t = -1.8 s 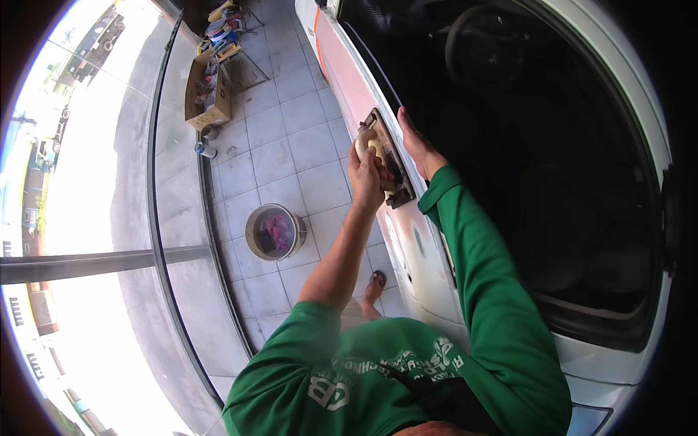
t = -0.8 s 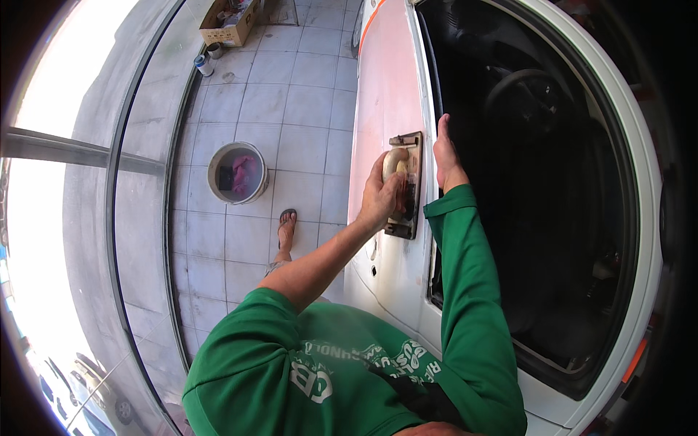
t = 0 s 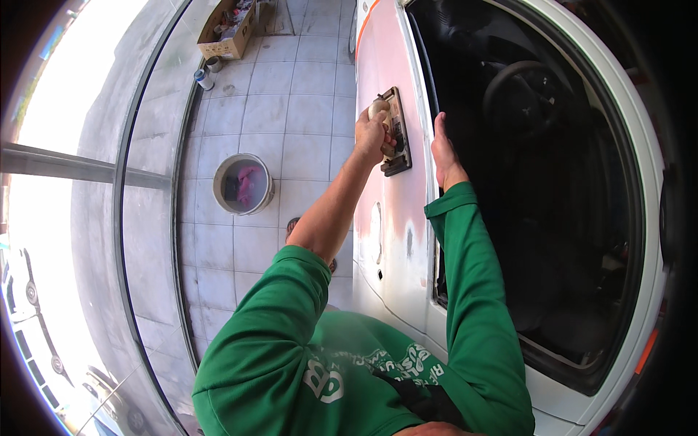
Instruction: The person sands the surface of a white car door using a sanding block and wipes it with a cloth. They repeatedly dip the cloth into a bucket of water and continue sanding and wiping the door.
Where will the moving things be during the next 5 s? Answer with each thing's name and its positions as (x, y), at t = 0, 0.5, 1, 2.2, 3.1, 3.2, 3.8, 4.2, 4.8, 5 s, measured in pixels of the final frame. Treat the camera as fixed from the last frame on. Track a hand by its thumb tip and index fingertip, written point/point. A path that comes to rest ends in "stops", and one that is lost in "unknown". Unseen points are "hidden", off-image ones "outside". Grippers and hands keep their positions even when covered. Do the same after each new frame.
sanding block with cream handle: (390, 132) (400, 122) (390, 136) (405, 182) (404, 211) (398, 202) (397, 126) (392, 187) (395, 126) (410, 169)
left hand: (383, 115)/(382, 109) (392, 102)/(392, 97) (384, 121)/(383, 115) (401, 169)/(396, 154) (395, 196)/(392, 180) (393, 192)/(390, 178) (389, 107)/(390, 105) (386, 178)/(383, 162) (389, 107)/(387, 102) (406, 156)/(401, 142)

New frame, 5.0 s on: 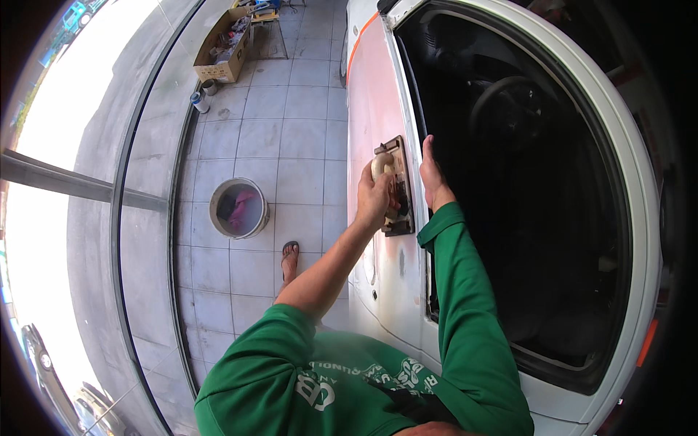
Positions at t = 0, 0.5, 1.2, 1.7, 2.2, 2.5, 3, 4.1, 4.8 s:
sanding block with cream handle: (394, 186) (389, 198) (389, 182) (382, 206) (388, 187) (310, 170) (216, 236) (220, 200) (205, 237)
pink-purple cloth: (239, 208) (239, 208) (239, 208) (239, 208) (239, 208) (239, 208) (239, 208) (236, 234) (406, 109)
left hand: (388, 173)/(383, 160) (385, 187)/(382, 170) (385, 167)/(381, 154) (376, 205)/(377, 184) (380, 189)/(384, 167) (298, 168)/(310, 163) (231, 228)/(227, 216) (229, 225)/(228, 213) (209, 228)/(206, 213)
right hand: (434, 132)/(419, 144) (433, 134)/(414, 147) (434, 132)/(424, 145) (433, 132)/(421, 145) (446, 139)/(430, 154) (454, 132)/(418, 132) (291, 232)/(298, 223) (234, 204)/(229, 212) (395, 131)/(403, 115)

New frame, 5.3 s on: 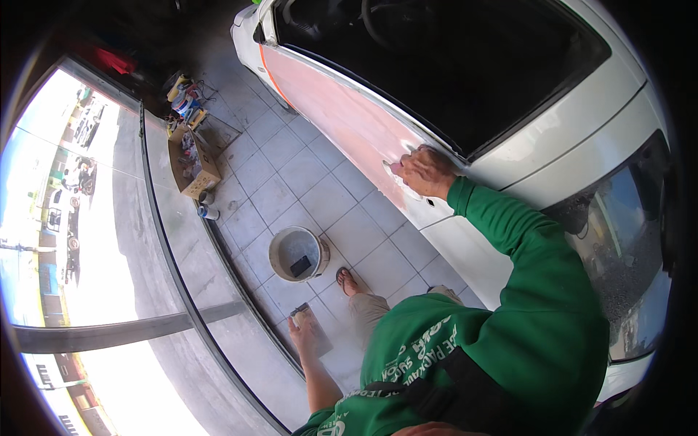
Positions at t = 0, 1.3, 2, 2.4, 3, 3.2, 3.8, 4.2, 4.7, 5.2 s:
sanding block with cream handle: (311, 329) (429, 254) (397, 219) (395, 220) (396, 227) (399, 228) (400, 228) (399, 228) (395, 225) (361, 205)
pink-purple cloth: (399, 166) (422, 298) (414, 267) (420, 267) (432, 261) (433, 262) (434, 259) (432, 260) (430, 258) (411, 231)
left hand: (306, 316)/(290, 314) (425, 245)/(421, 232) (371, 106)/(354, 109) (374, 112)/(355, 107) (353, 131)/(347, 118) (358, 128)/(354, 114) (359, 126)/(357, 116) (359, 127)/(358, 117) (369, 135)/(362, 125) (350, 198)/(346, 190)
right hand: (408, 170)/(411, 173) (435, 278)/(427, 283) (406, 239)/(407, 245) (407, 240)/(407, 245) (410, 241)/(413, 245) (412, 242)/(415, 245) (415, 244)/(414, 246) (412, 240)/(415, 245) (409, 238)/(412, 244) (374, 218)/(394, 216)

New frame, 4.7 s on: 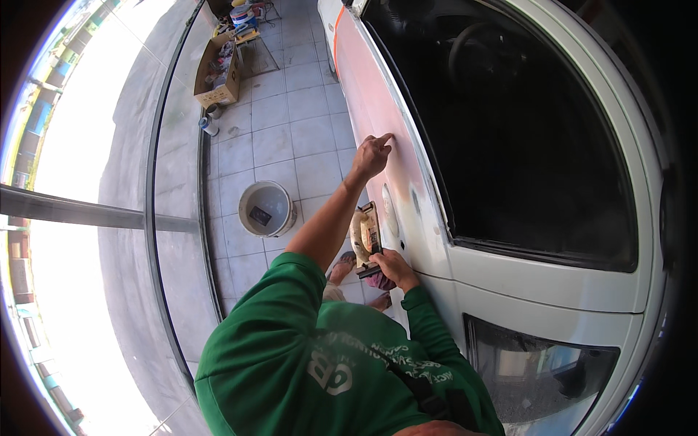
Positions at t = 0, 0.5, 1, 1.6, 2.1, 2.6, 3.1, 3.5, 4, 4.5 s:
sanding block with cream handle: (365, 238) (346, 205) (374, 166) (362, 118) (362, 125) (368, 145) (372, 154) (390, 171) (397, 178) (398, 194)
pink-purple cloth: (380, 280) (373, 250) (413, 139) (387, 97) (387, 88) (394, 85) (390, 83) (396, 88) (404, 88) (409, 87)
left hand: (389, 147)/(389, 134) (341, 194)/(341, 183) (356, 149)/(364, 145) (346, 103)/(346, 99) (344, 107)/(345, 102) (350, 129)/(352, 123) (351, 139)/(353, 133) (378, 156)/(375, 143) (383, 161)/(380, 151) (385, 178)/(382, 166)
right hand: (371, 256)/(371, 261) (352, 225)/(369, 231) (409, 163)/(409, 145) (382, 99)/(382, 87) (381, 88)/(382, 78) (388, 85)/(387, 76) (384, 85)/(384, 79) (392, 87)/(393, 83) (398, 84)/(402, 77) (406, 81)/(410, 76)

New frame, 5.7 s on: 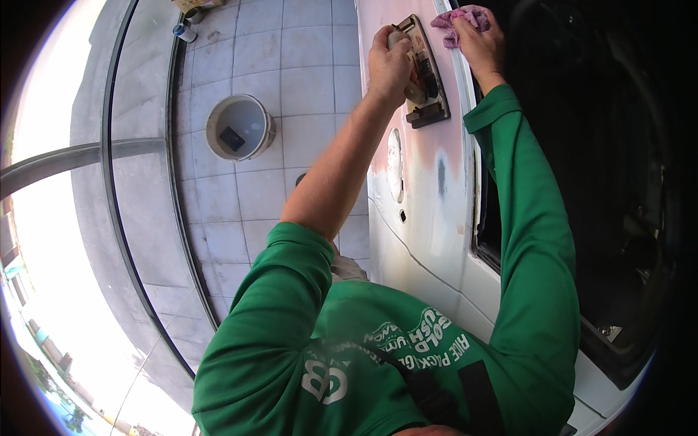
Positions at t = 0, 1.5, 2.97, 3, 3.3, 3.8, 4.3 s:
sanding block with cream handle: (420, 72) (416, 63) (423, 111) (411, 72) (427, 190) (435, 185) (434, 166)
pink-purple cloth: (460, 23) (459, 21) (478, 43) (480, 45) (479, 142) (557, 348) (545, 356)
left hand: (407, 37)/(398, 27) (400, 34)/(393, 25) (404, 71)/(395, 53) (397, 49)/(391, 36) (421, 177)/(417, 154) (433, 160)/(424, 132) (428, 145)/(422, 118)
right hand: (459, 14)/(463, 11) (453, 12)/(463, 9) (470, 34)/(465, 27) (472, 36)/(466, 30) (470, 144)/(474, 134) (548, 353)/(563, 340) (536, 351)/(549, 350)

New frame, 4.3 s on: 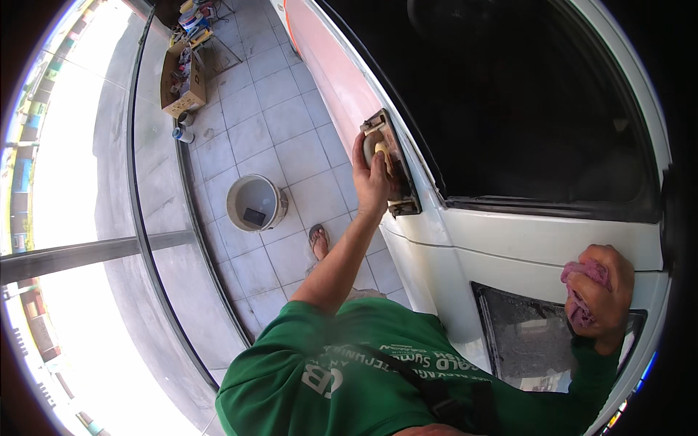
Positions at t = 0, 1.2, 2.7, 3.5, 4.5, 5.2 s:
sanding block with cream handle: (390, 162) (389, 180) (384, 178) (349, 134) (365, 95) (374, 123)
pink-purple cloth: (583, 287) (583, 292) (583, 290) (587, 291) (591, 305) (357, 81)
left hand: (373, 147)/(358, 127) (376, 173)/(362, 156) (372, 171)/(365, 152) (334, 119)/(332, 111) (341, 77)/(336, 69) (360, 110)/(352, 97)
right hand: (574, 288)/(581, 274) (570, 300)/(574, 286) (577, 295)/(581, 282) (576, 305)/(583, 290) (564, 317)/(584, 289) (344, 79)/(357, 76)

